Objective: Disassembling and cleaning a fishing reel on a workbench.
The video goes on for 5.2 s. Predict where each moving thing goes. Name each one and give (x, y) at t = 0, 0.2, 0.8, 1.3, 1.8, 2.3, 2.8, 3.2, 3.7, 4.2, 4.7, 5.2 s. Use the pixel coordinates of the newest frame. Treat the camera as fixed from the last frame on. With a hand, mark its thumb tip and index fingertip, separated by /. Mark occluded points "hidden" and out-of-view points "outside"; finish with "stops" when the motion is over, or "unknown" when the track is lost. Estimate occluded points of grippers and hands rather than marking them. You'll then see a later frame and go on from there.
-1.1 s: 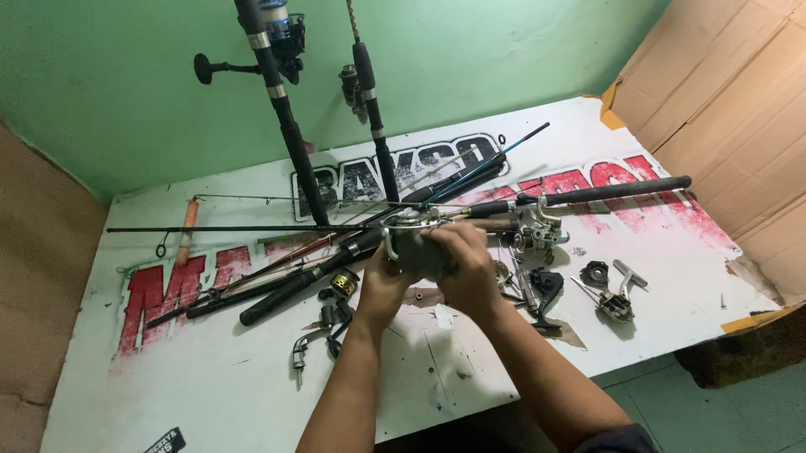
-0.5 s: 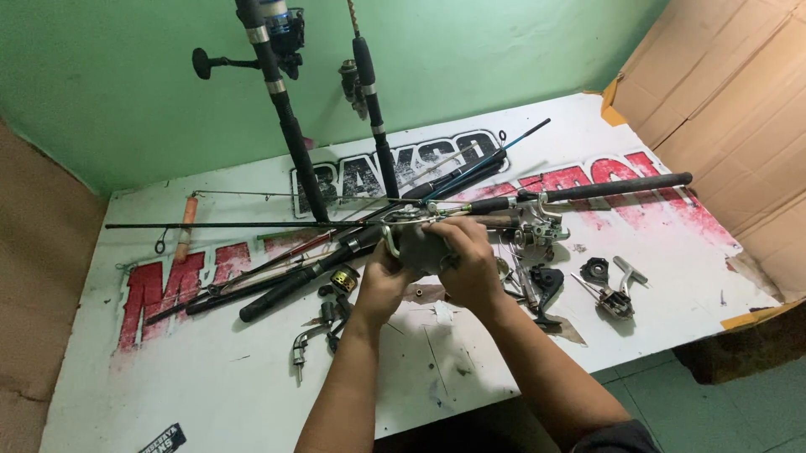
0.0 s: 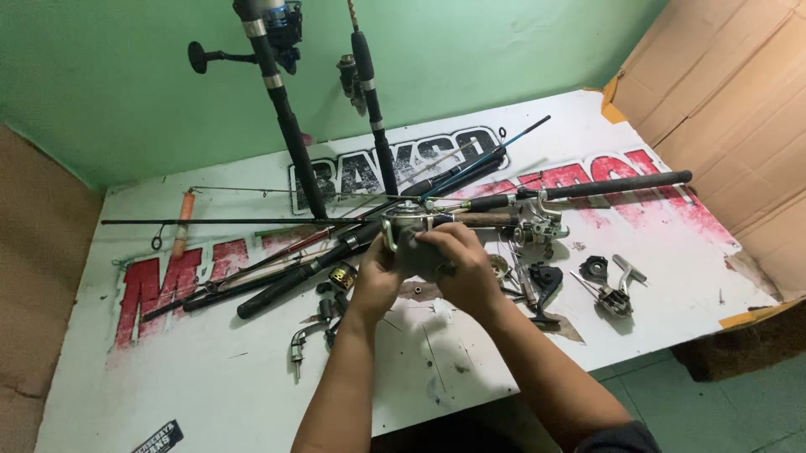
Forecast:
silver spinning fishing reel: (404, 226) (407, 227) (409, 227) (406, 228) (404, 226) (408, 226) (402, 225) (399, 225) (396, 224) (404, 228) (394, 228) (388, 221)
dark grey cleaning cloth: (418, 254) (422, 250) (423, 250) (423, 252) (420, 261) (429, 252) (416, 257) (415, 260) (415, 258) (433, 248) (411, 251) (410, 237)
left hand: (415, 258)/(406, 237) (426, 264)/(414, 236) (427, 268)/(417, 236) (423, 262)/(414, 237) (419, 259)/(412, 236) (423, 257)/(415, 234) (422, 254)/(413, 233) (413, 257)/(405, 239) (410, 253)/(399, 234) (419, 257)/(411, 234) (406, 251)/(401, 234) (397, 248)/(391, 231)
right hand: (435, 259)/(417, 235) (439, 252)/(419, 230) (440, 259)/(422, 230) (439, 252)/(425, 230) (436, 269)/(416, 242) (439, 249)/(428, 229) (425, 257)/(414, 239) (422, 262)/(409, 243) (415, 285)/(407, 245) (428, 236)/(421, 224) (421, 249)/(408, 240) (417, 228)/(407, 218)

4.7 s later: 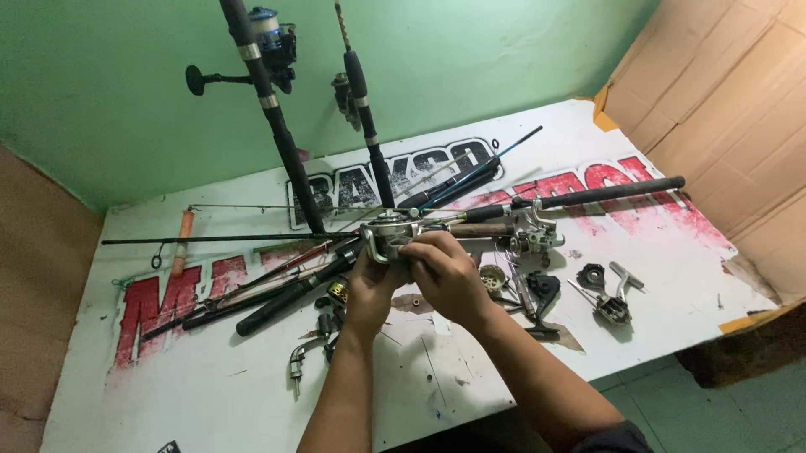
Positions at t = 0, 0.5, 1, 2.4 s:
dark grey cleaning cloth: (405, 260) (405, 247) (406, 239) (411, 245)
right hand: (416, 258)/(402, 250) (412, 238)/(401, 228) (414, 241)/(402, 232) (414, 244)/(409, 236)

